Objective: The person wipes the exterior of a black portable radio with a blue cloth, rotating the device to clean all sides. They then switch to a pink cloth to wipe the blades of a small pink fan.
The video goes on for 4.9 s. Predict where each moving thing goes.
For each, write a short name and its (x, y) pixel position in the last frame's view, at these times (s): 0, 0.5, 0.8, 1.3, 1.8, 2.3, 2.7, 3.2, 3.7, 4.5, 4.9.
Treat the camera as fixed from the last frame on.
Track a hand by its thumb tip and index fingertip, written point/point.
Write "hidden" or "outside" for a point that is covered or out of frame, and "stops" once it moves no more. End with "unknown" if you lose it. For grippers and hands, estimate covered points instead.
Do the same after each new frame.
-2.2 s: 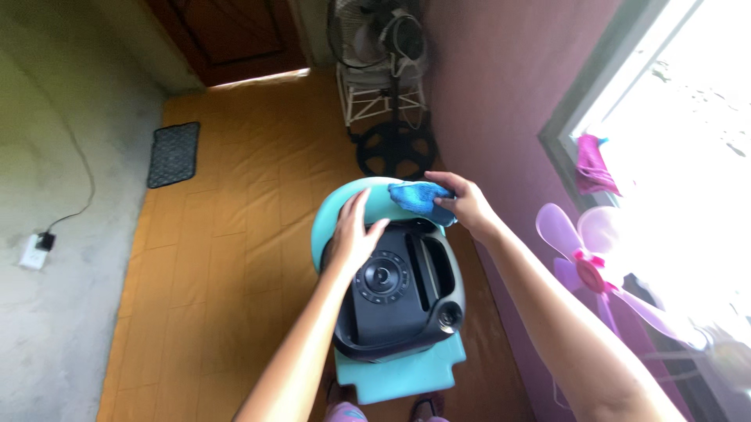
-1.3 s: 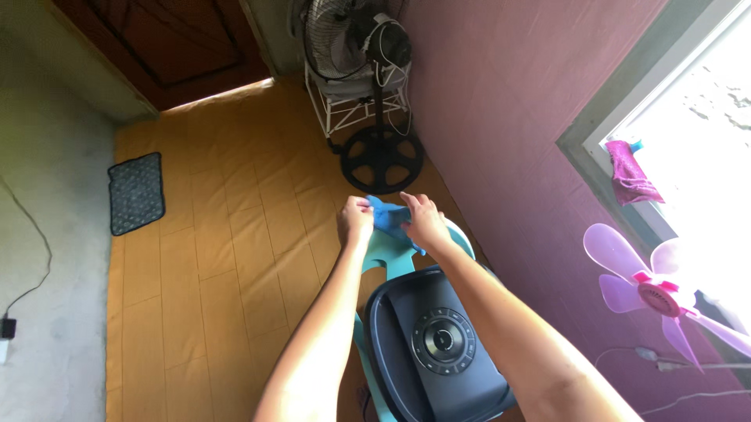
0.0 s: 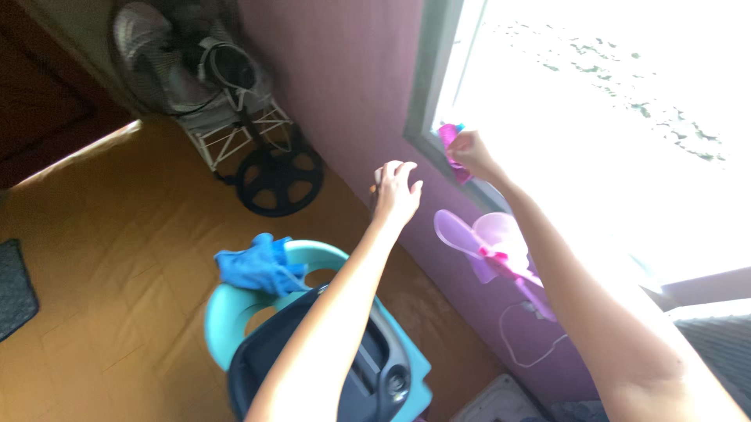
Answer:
pink cloth: (454, 154) (459, 156) (467, 157) (445, 151) (555, 156) (691, 258) (660, 296) (652, 284) (539, 262) (410, 335) (415, 340)
small pink fan: (498, 260) (498, 260) (498, 260) (498, 260) (498, 260) (531, 236) (530, 243) (524, 220) (408, 204) (256, 253) (277, 245)
white bottle with blue cap: hidden (470, 146) (483, 144) (491, 157) (509, 133) stops
left hand: (419, 186)/(412, 167) (456, 165)/(440, 163) (453, 158)/(446, 160) (424, 151)/(431, 148) (545, 149)/(552, 151) (603, 228)/(623, 207) (599, 259)/(629, 224) (583, 233)/(619, 197) (489, 197)/(540, 154) (358, 251)/(358, 247) (398, 236)/(385, 228)
right hand: (447, 150)/(447, 148) (477, 172)/(487, 153) (492, 169)/(497, 155) (506, 178)/(510, 162) (561, 135)/(549, 135) (684, 250)/(706, 241) (667, 297)/(691, 294) (650, 282)/(698, 261) (520, 233)/(545, 219) (390, 290)/(387, 288) (391, 293)/(386, 295)

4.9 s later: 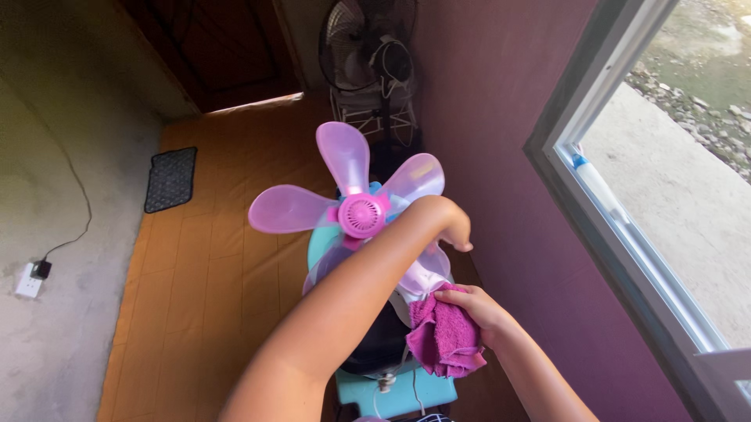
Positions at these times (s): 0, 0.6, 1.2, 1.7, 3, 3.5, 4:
pink cloth: (446, 334) (448, 326) (457, 318) (460, 261) (371, 299) (368, 274) (380, 252)
small pink fan: (361, 216) (338, 231) (350, 242) (368, 231) (372, 229) (372, 219) (373, 218)
left hand: (463, 249)/(453, 240) (312, 235)/(291, 227) (351, 278)/(371, 262) (375, 255)/(403, 248) (341, 239)/(398, 243) (338, 250)/(387, 241) (332, 250)/(387, 240)
right hand: (438, 292)/(431, 296) (434, 289)/(433, 286) (440, 285)/(445, 275) (451, 270)/(474, 240) (372, 334)/(361, 299) (374, 267)/(370, 231) (378, 266)/(374, 240)

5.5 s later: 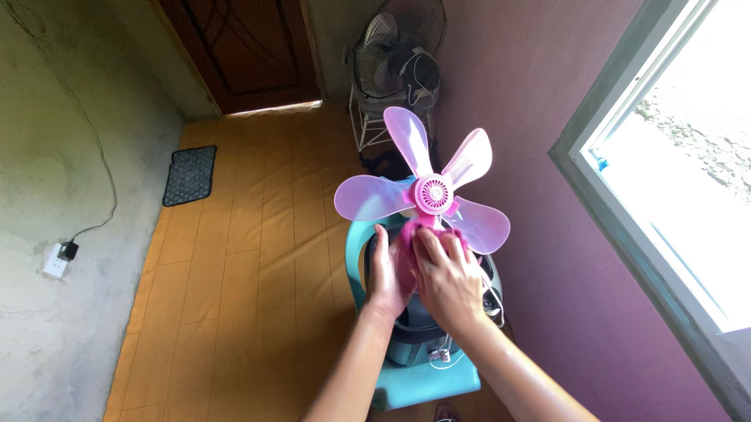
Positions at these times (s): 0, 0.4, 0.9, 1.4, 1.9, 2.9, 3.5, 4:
pink cloth: (425, 246) (430, 250) (424, 265) (419, 257) (425, 243) (430, 255) (485, 268) (446, 275)
left hand: (374, 225)/(423, 219) (378, 219)/(425, 215) (380, 221)/(429, 221) (379, 232)/(420, 226) (387, 228)/(426, 233) (398, 236)/(423, 233) (351, 218)/(404, 217) (412, 238)/(454, 232)
right hand: (418, 268)/(416, 237) (429, 271)/(420, 245) (420, 288)/(413, 262) (416, 274)/(414, 245) (423, 262)/(418, 235) (431, 279)/(425, 255) (464, 244)/(474, 230) (439, 297)/(440, 272)

